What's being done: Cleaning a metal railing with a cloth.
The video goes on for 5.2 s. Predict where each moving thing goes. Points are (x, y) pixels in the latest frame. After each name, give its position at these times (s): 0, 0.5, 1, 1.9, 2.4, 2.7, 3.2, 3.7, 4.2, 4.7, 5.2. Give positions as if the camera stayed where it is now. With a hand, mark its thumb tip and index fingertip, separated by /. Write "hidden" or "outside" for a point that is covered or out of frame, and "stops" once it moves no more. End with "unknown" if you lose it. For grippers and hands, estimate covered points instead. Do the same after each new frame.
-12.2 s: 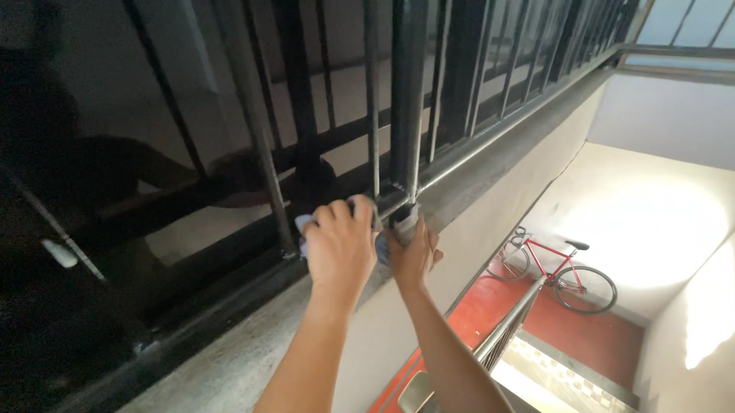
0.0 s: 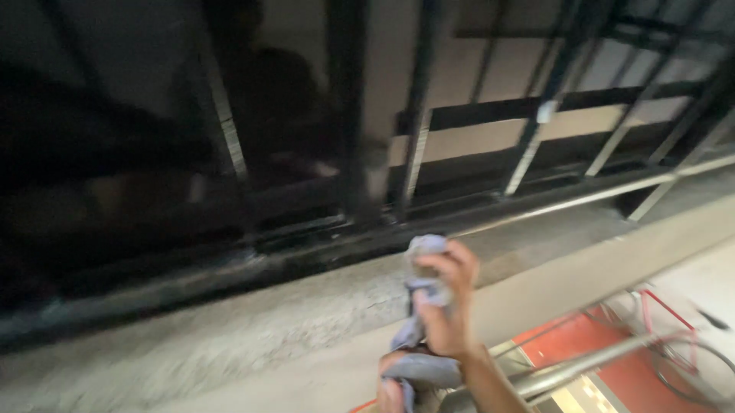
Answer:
blue and dark cloth: (416, 369) outside outside outside outside outside hidden hidden hidden hidden hidden
grey and lavender cloth: (427, 275) outside outside (434, 405) (504, 378) (503, 379) (494, 378) (491, 388) (493, 397) stops
left hand: (390, 393)/(422, 368) outside outside outside outside outside outside outside outside outside outside
right hand: (419, 301)/(422, 261) outside/(201, 391) outside outside/(418, 377) (495, 405)/(491, 351) (495, 408)/(492, 352) (489, 405)/(483, 354) outside/(481, 363) outside/(484, 373) outside/(486, 376) outside/(488, 376)

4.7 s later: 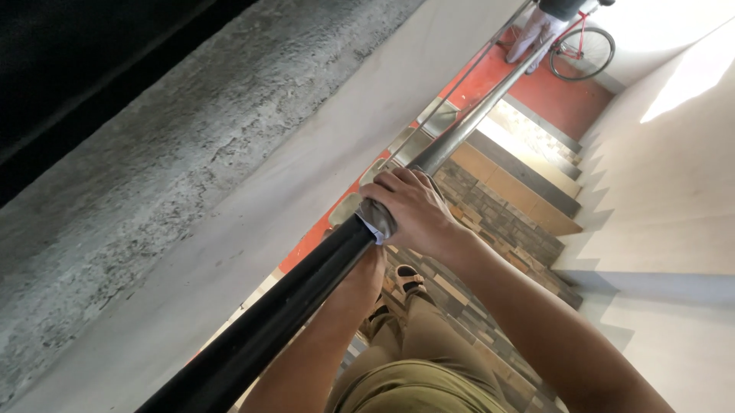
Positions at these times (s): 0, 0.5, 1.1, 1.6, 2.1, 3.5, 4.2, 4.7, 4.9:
blue and dark cloth: hidden hidden (377, 270) (336, 231) (327, 226) (367, 210) (375, 210) (384, 218) (387, 217)
grey and lavender cloth: (376, 219) (375, 220) (445, 196) (386, 207) (402, 182) (427, 174) (433, 176) (436, 187) (438, 191)
left hand: (351, 256)/(352, 241) (369, 254)/(373, 234) (365, 332)/(388, 265) (331, 248)/(331, 207) (374, 216)/(366, 188) (403, 190)/(393, 182) (411, 194)/(400, 183) (415, 199)/(406, 193) (418, 202)/(410, 197)
right hand: (376, 242)/(364, 197) (380, 243)/(365, 197) (442, 189)/(436, 181) (397, 175)/(381, 189) (379, 173)/(381, 189) (406, 169)/(406, 183) (414, 173)/(413, 186) (415, 185)/(415, 197) (416, 191)/(416, 203)

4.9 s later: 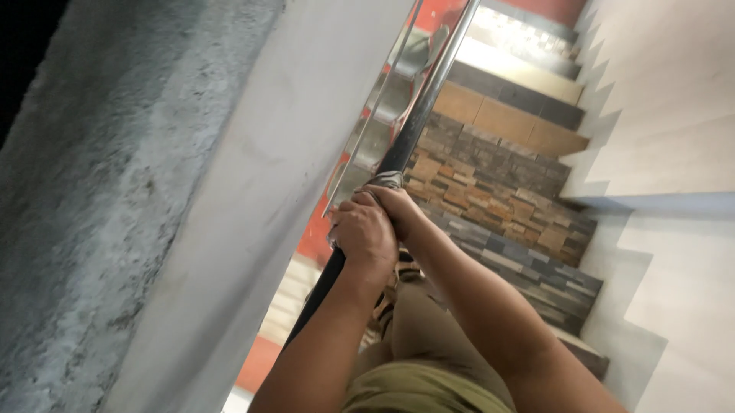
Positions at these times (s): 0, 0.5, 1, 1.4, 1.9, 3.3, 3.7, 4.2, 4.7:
grey and lavender cloth: (386, 181) (387, 188) (393, 186) (396, 190) (398, 192) (408, 197) (412, 198) (416, 194) (413, 189)
left hand: (363, 206)/(354, 202) (363, 210)/(357, 210) (370, 213)/(364, 213) (372, 217)/(366, 217) (375, 220)/(368, 218) (383, 226)/(375, 223) (388, 227)/(381, 223) (393, 223)/(386, 219) (394, 217)/(387, 213)
right hand: (360, 190)/(366, 199) (359, 194)/(364, 204) (365, 195)/(370, 208) (368, 200)/(372, 212) (368, 202)/(373, 214) (376, 205)/(383, 219) (381, 207)/(386, 218) (385, 203)/(390, 214) (385, 198)/(390, 209)

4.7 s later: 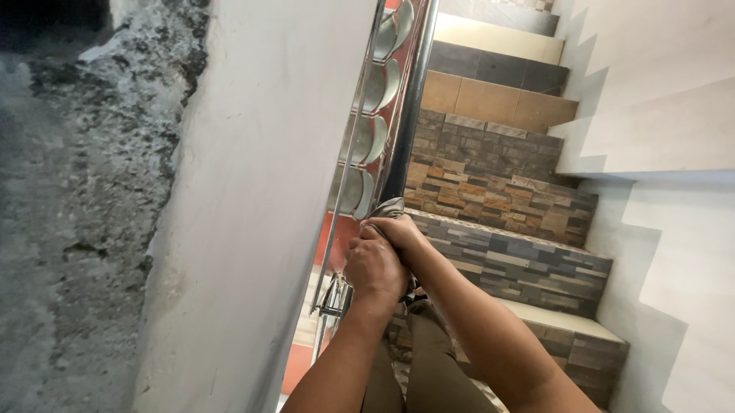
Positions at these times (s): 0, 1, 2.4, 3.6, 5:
grey and lavender cloth: (389, 209) (392, 199) (393, 201) (390, 201) outside
left hand: (375, 247)/(365, 243) (379, 237)/(368, 233) (376, 239)/(367, 235) (376, 237)/(365, 231) outside

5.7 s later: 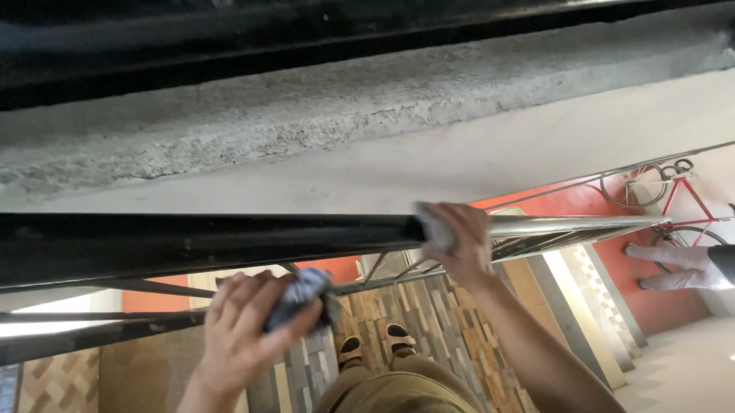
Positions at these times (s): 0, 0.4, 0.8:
blue and dark cloth: (299, 298) (262, 298) (340, 283)
grey and lavender cloth: (435, 229) (360, 275) (458, 284)
left hand: (301, 307)/(306, 298) (333, 282)/(328, 241) (384, 265)/(389, 244)
right hand: (418, 249)/(427, 219) (372, 279)/(373, 255) (450, 266)/(452, 246)

